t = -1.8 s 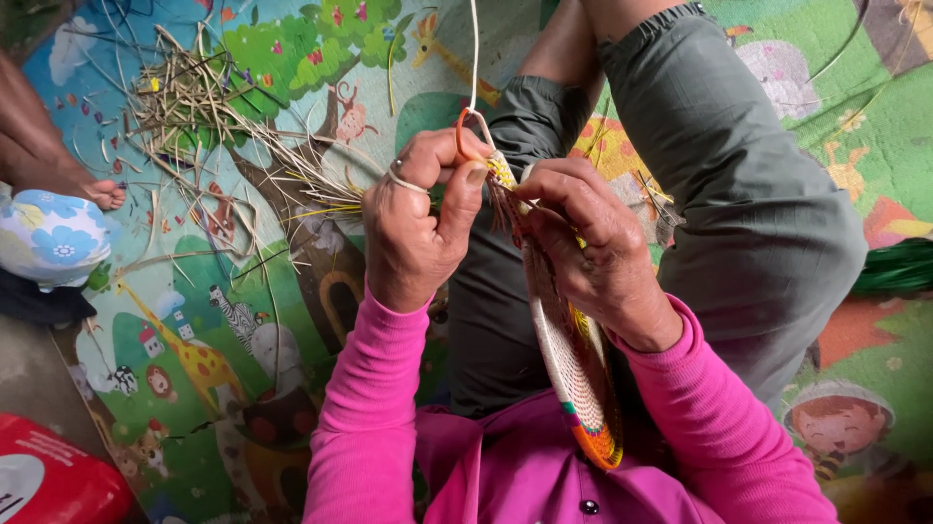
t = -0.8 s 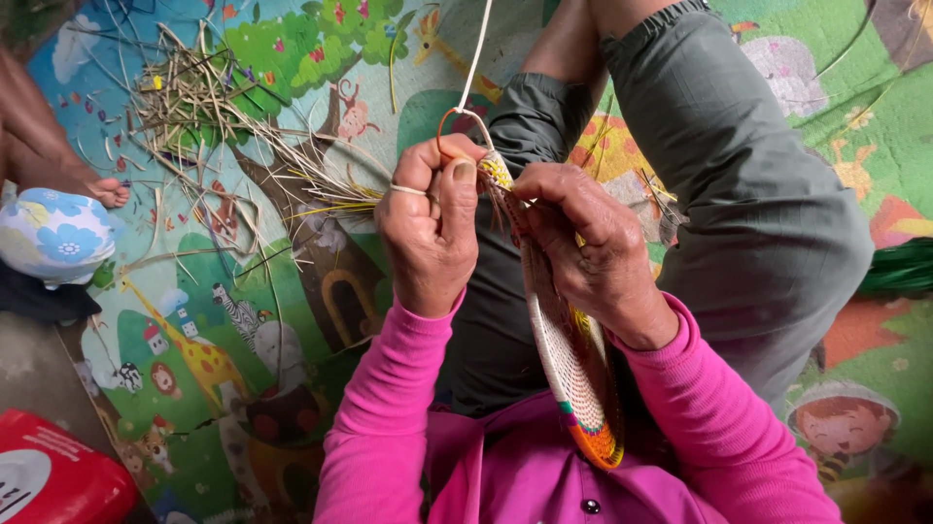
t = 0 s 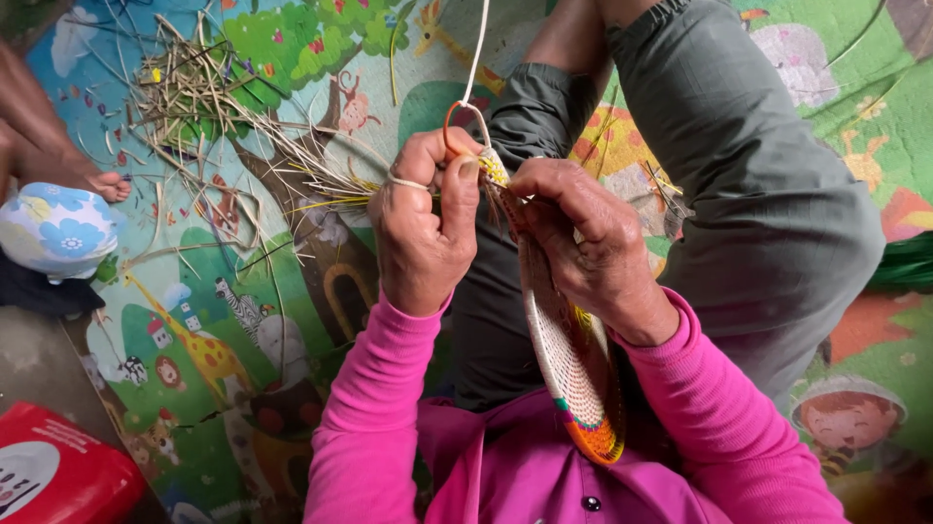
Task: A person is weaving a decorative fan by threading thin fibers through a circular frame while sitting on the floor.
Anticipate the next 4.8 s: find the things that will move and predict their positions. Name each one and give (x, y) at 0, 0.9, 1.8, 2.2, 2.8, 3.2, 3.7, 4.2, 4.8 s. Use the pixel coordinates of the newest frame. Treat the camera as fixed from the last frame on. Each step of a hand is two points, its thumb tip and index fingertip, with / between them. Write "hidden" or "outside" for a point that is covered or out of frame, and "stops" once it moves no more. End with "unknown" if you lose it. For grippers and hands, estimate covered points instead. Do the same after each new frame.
round woven fan: (569, 335) (570, 333) (602, 302) (619, 285) (593, 278) (591, 303) (598, 306) (608, 315) (610, 296)
thin white fiber strand: (475, 65) (485, 67) (503, 76) (550, 46) (571, 75) (582, 85) (578, 75) (598, 73) (625, 55)
left hand: (470, 154)/(479, 156) (482, 154)/(480, 161) (449, 175)/(453, 159) (494, 185)/(485, 161) (540, 212)/(536, 196) (557, 213)/(555, 207) (558, 218)/(565, 214) (571, 215)/(567, 222) (581, 179)/(583, 183)
right hand: (524, 202)/(505, 191) (524, 201)/(509, 192) (605, 211)/(608, 175) outside (637, 228)/(654, 213) (571, 229)/(567, 217) (625, 265)/(616, 250) (582, 239)/(601, 220) (635, 222)/(637, 209)

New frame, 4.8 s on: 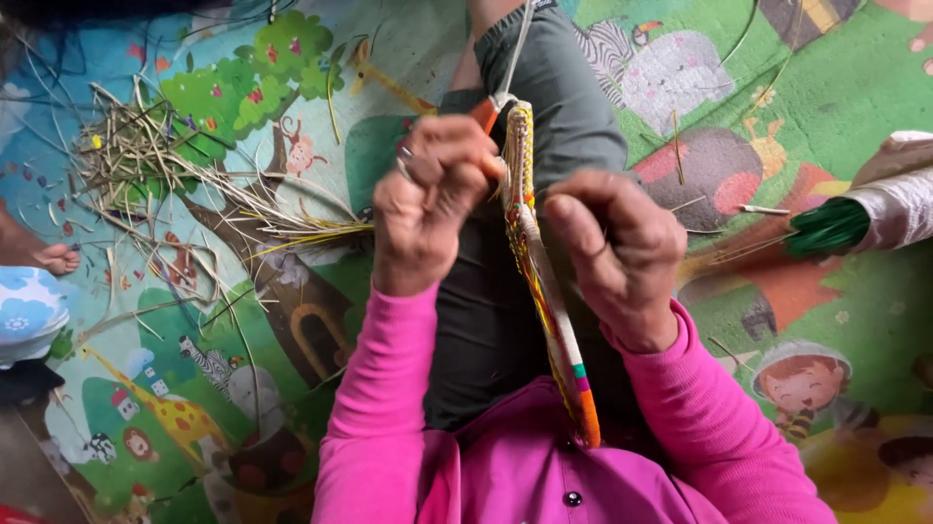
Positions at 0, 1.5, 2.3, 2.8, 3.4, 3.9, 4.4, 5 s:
round woven fan: (545, 284) (526, 300) (526, 297) (516, 300) (511, 298) (507, 298) (514, 297) (518, 301)
thin white fiber strand: (513, 65) (403, 73) (406, 70) (411, 79) (437, 78) (420, 79) (429, 167) (338, 157)
left hand: (498, 180)/(502, 184) (432, 172)/(442, 154) (447, 173)/(446, 152) (451, 176)/(450, 156) (318, 122)/(388, 160) (380, 149)/(392, 174) (435, 201)/(433, 198) (428, 175)/(442, 177)
right hand: (556, 213)/(556, 201) (499, 222)/(472, 190) (482, 200)/(470, 172) (469, 195)/(463, 175) (469, 190)/(466, 180) (455, 196)/(454, 182) (460, 187)/(459, 181) (453, 205)/(447, 199)

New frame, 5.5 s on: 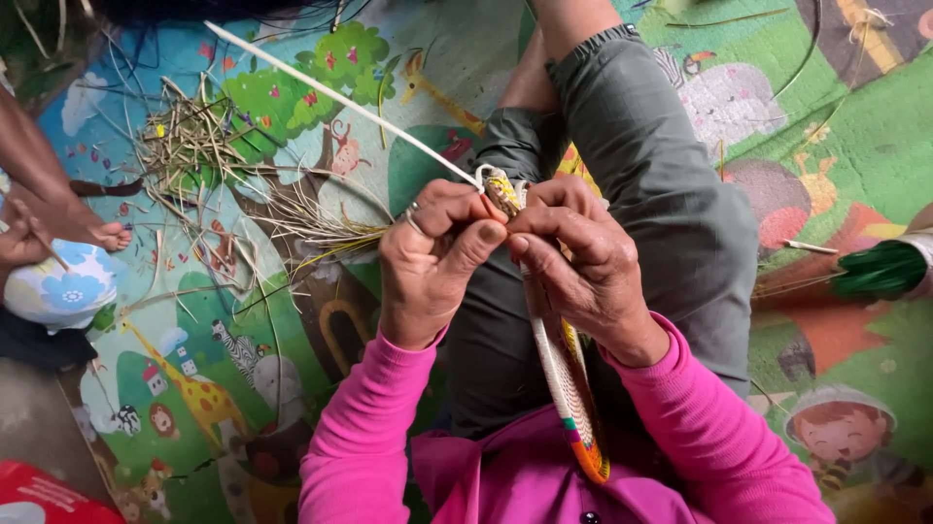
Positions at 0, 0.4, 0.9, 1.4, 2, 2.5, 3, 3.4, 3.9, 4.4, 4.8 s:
thin white fiber strand: (372, 116) (443, 86) (467, 97) (475, 99) (475, 92) (473, 94) (475, 90) (464, 92) (459, 100) (462, 102) (463, 108)
left hand: (507, 227)/(499, 223) (472, 185)/(474, 182) (448, 162)/(460, 175) (445, 155)/(457, 169) (450, 160)/(459, 171) (450, 166)/(461, 174) (454, 157)/(464, 174) (457, 170)/(470, 182) (453, 164)/(466, 182) (459, 162)/(470, 173) (465, 170)/(468, 177)
right hand: (509, 234)/(503, 234) (513, 229)/(512, 214) (505, 223)/(515, 207) (500, 226)/(510, 214) (503, 224)/(515, 214) (501, 224)/(514, 215) (497, 229)/(508, 215) (494, 231)/(503, 211) (490, 234)/(497, 213) stops

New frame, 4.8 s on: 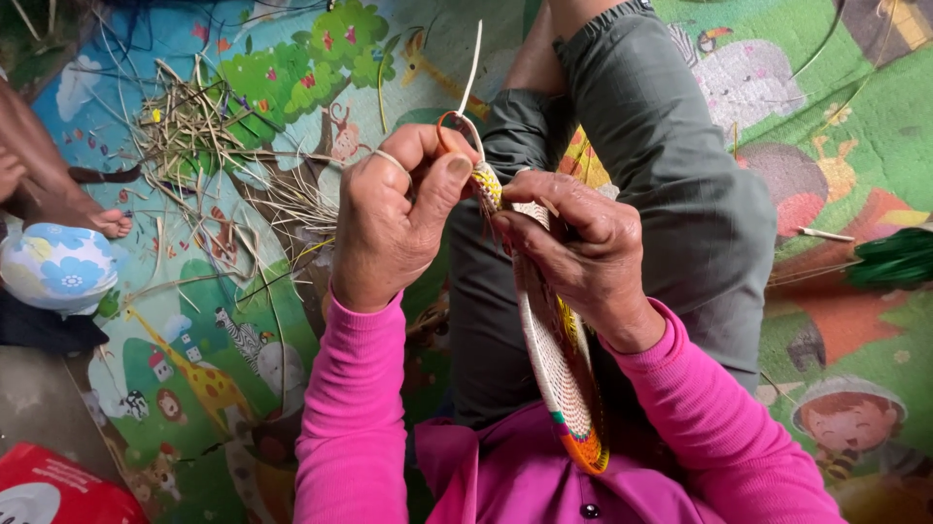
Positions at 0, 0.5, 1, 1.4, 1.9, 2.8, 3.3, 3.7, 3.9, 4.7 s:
round woven fan: (554, 335) (551, 335) (548, 337) (551, 335) (549, 332) (556, 325) (561, 337) (549, 341) (544, 302) (561, 299)
thin white fiber strand: (468, 87) (471, 87) (453, 83) (465, 74) (391, 116) (364, 98) (382, 113) (394, 124) (388, 66) (464, 99)
left hand: (469, 154)/(473, 161) (476, 162)/(469, 176) (480, 173)/(473, 168) (487, 175)/(481, 173) (492, 182)/(478, 169) (485, 158)/(467, 135) (476, 144)/(452, 122) (492, 143)/(467, 111) (499, 140)/(484, 108) (514, 136)/(518, 97)
right hand: (494, 218)/(501, 195) (490, 217)/(500, 197) (491, 218)/(501, 197) (504, 218)/(499, 194) (520, 240)/(502, 224) (535, 234)/(500, 216) (531, 238)/(505, 219) (539, 309)/(508, 298) outside (683, 270)/(651, 289)

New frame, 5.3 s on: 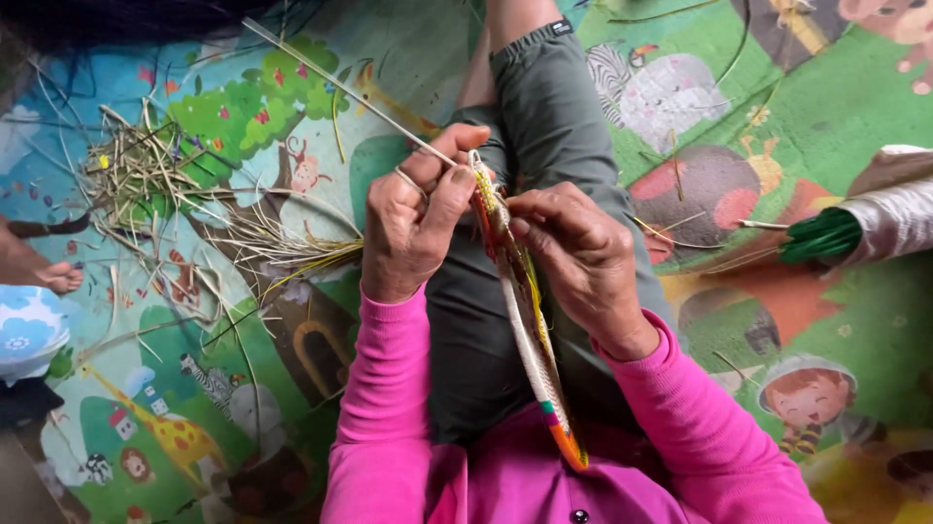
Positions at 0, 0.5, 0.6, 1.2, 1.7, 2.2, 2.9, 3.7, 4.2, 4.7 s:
thin white fiber strand: (364, 103) (380, 94) (381, 95) (369, 102) (342, 188) (355, 227) (376, 242) (365, 237) (355, 234) (355, 233)
left hand: (469, 171)/(485, 141) (471, 165)/(475, 164) (470, 165)/(475, 164) (467, 169)/(474, 172) (468, 169)/(469, 174) (474, 170)/(476, 161) (478, 169)/(485, 165) (472, 171)/(480, 164) (464, 180)/(469, 165) (464, 174)/(469, 169)
right hand: (510, 223)/(508, 205) (503, 223)/(500, 201) (504, 222)/(501, 199) (506, 219)/(503, 193) (507, 221)/(498, 197) (511, 218)/(500, 194) (514, 217)/(502, 193) (517, 217)/(500, 193) (499, 214)/(490, 200) (492, 207)/(490, 202)

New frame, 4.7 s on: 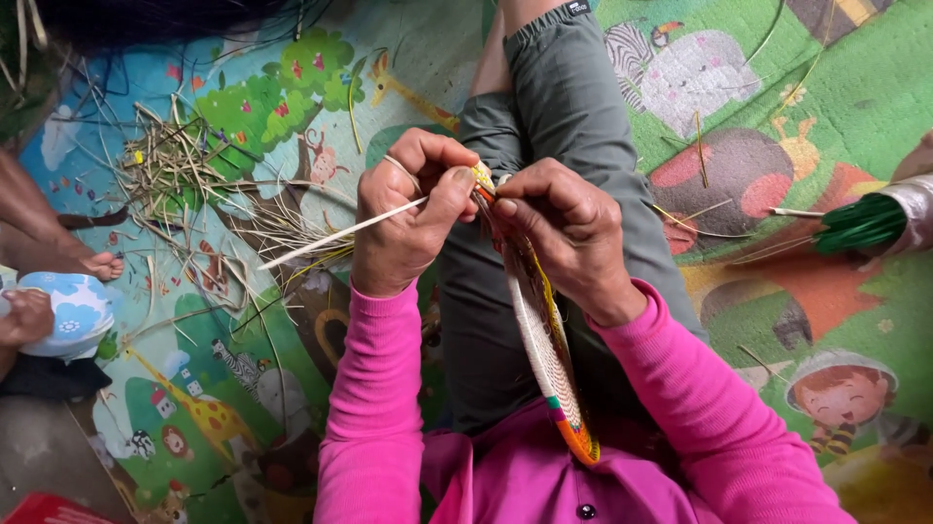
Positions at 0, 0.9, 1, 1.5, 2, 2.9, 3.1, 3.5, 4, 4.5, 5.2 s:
thin white fiber strand: (357, 227) (385, 238) (385, 239) (390, 244) (391, 243) (362, 224) (372, 226) (354, 168) (429, 244) (463, 230) (423, 175)
left hand: (467, 167)/(473, 162) (482, 178)/(476, 158) (483, 179)/(475, 159) (488, 176)/(479, 159) (489, 178)/(481, 161) (478, 179)/(471, 146) (458, 185)/(436, 140) (442, 166)/(432, 160) (432, 190)/(434, 195) (484, 257)/(475, 262) (472, 201)/(463, 193)
right hand: (496, 201)/(495, 196) (505, 200)/(492, 184) (505, 198)/(491, 184) (506, 196)/(487, 182) (504, 197)/(497, 184) (486, 195)/(488, 185) (487, 202)/(488, 182) (484, 206)/(482, 188) (486, 206)/(484, 192) (479, 201)/(478, 193) (488, 203)/(481, 210)

